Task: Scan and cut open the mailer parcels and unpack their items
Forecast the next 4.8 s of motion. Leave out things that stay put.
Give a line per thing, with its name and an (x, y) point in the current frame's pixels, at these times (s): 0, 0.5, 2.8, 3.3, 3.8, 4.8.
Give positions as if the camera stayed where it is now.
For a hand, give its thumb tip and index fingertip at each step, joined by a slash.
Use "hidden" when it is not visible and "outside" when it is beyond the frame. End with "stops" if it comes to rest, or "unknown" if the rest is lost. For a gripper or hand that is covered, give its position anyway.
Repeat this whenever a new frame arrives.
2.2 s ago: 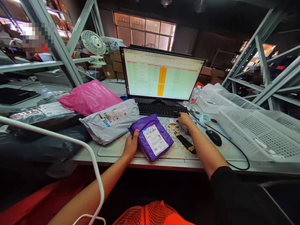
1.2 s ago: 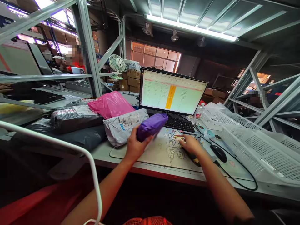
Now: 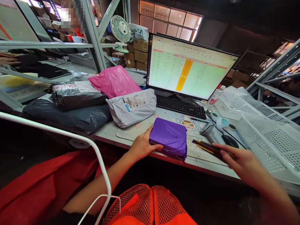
purple mailer bag: (169, 138) (177, 141) (176, 183) hidden outside hidden
black and yellow utility knife: (209, 148) (194, 135) (198, 138) stops
grey barcode scanner: (209, 133) (209, 133) (209, 133) (209, 133) (209, 133) (218, 120)
light blue and pink product box: hidden hidden hidden hidden (160, 132) (182, 142)
left hand: (162, 146)/(153, 125) (175, 138)/(173, 139) unknown
right hand: (217, 151)/(210, 144) (193, 137)/(189, 132) (192, 184)/(191, 195) unknown

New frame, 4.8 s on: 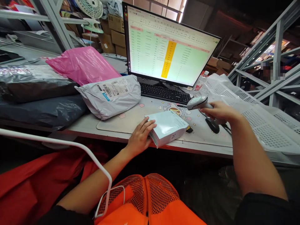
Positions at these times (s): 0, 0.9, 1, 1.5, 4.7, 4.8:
grey barcode scanner: (201, 104) (192, 113) stops
light blue and pink product box: (167, 128) (148, 115) (148, 114) (150, 114) hidden hidden
light grey mailer bag: (112, 96) (112, 96) (112, 96) (112, 96) (131, 99) (133, 107)
left hand: (151, 135)/(156, 125) (140, 123)/(131, 117) (142, 124)/(131, 117) (141, 122)/(133, 116) (128, 107)/(109, 95) (127, 106)/(110, 98)
right hand: (199, 111)/(205, 115) (189, 116)/(195, 114) (189, 107)/(193, 104) (176, 104)/(174, 100) (207, 162)/(207, 132) (201, 132)/(202, 112)

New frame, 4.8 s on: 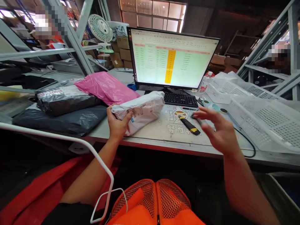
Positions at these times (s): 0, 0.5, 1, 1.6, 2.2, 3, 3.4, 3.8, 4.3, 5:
black and yellow utility knife: (189, 125) (189, 125) (189, 125) (189, 125) (189, 125) (184, 119) (191, 116) (137, 107) (190, 124) (194, 126)
grey barcode scanner: (197, 116) (199, 114) (198, 115) (198, 116) (199, 117) (201, 121) stops
light grey mailer bag: (139, 112) (158, 119) (159, 120) (152, 117) (151, 118) (154, 120) (147, 121) (148, 122) (151, 121) (154, 123)
left hand: (134, 112)/(120, 106) (152, 124)/(138, 111) (150, 124)/(138, 110) (144, 130)/(137, 118) (144, 129)/(136, 118) (143, 129)/(139, 118) (120, 116)/(120, 111) (140, 130)/(133, 119) (142, 130)/(135, 118) (155, 120)/(151, 123)
right hand: (204, 132)/(205, 112) (197, 119)/(202, 116) unknown

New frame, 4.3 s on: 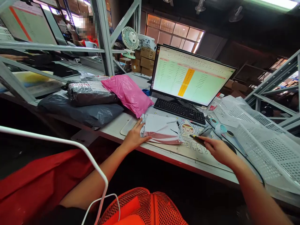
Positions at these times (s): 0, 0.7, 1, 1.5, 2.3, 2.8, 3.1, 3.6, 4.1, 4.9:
grey barcode scanner: (208, 133) (208, 133) (208, 133) (208, 133) (208, 133) (208, 133) (208, 133) (208, 133) (209, 132) (199, 133)
light grey mailer bag: (161, 129) (164, 132) (163, 133) (160, 147) (157, 207) hidden hidden hidden hidden hidden
light blue and pink product box with flap: hidden hidden (161, 130) (162, 143) (162, 220) (156, 155) (154, 127) (166, 113) (169, 116) (169, 116)
left hand: (151, 136)/(146, 123) (166, 129)/(161, 131) (164, 143)/(157, 147) (148, 162)/(149, 159) outside/(162, 200) unknown
right hand: (204, 142)/(197, 137) (166, 119)/(165, 114) (159, 121)/(160, 117) (161, 131)/(163, 127) (181, 185)/(184, 203) unknown

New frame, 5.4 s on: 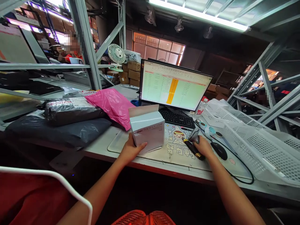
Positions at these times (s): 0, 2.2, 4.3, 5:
grey barcode scanner: (195, 136) (202, 141) hidden (199, 139)
pink mailer bag: (112, 105) (129, 109) (148, 137) (136, 142)
left hand: (146, 141)/(139, 133) (125, 112)/(127, 112) (134, 124)/(131, 135) (122, 131)/(116, 143)
right hand: (194, 142)/(198, 138) outside unknown

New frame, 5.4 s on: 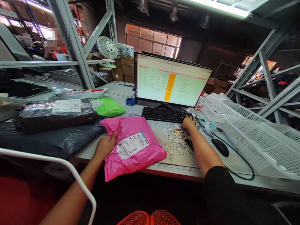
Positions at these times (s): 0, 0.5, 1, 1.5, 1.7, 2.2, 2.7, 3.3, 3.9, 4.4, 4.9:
black and yellow utility knife: (189, 143) (189, 143) (189, 143) (191, 144) (191, 144) (193, 145) (154, 129) (195, 149) (188, 145) (188, 145) hidden
pink mailer bag: (132, 145) (133, 145) (131, 147) (132, 145) (131, 144) (132, 120) (150, 154) (150, 150) (153, 151) (156, 157) (161, 156)
left hand: (117, 133)/(112, 146) (118, 133)/(112, 146) (116, 133)/(110, 145) (118, 133)/(112, 145) (115, 133)/(110, 146) (112, 131)/(114, 133) (148, 171)/(158, 170) (154, 170)/(159, 167) (150, 149)/(148, 151) (157, 153)/(149, 155) (158, 176)/(155, 168)
right hand: (181, 124)/(183, 119) (164, 121)/(167, 114) (148, 117)/(153, 108) (176, 121)/(180, 119) (175, 122)/(179, 119) (197, 151)/(197, 145) (160, 130)/(157, 124) (199, 152)/(193, 144) (186, 143)/(183, 135) (141, 135)/(145, 137) (160, 118)/(164, 119)

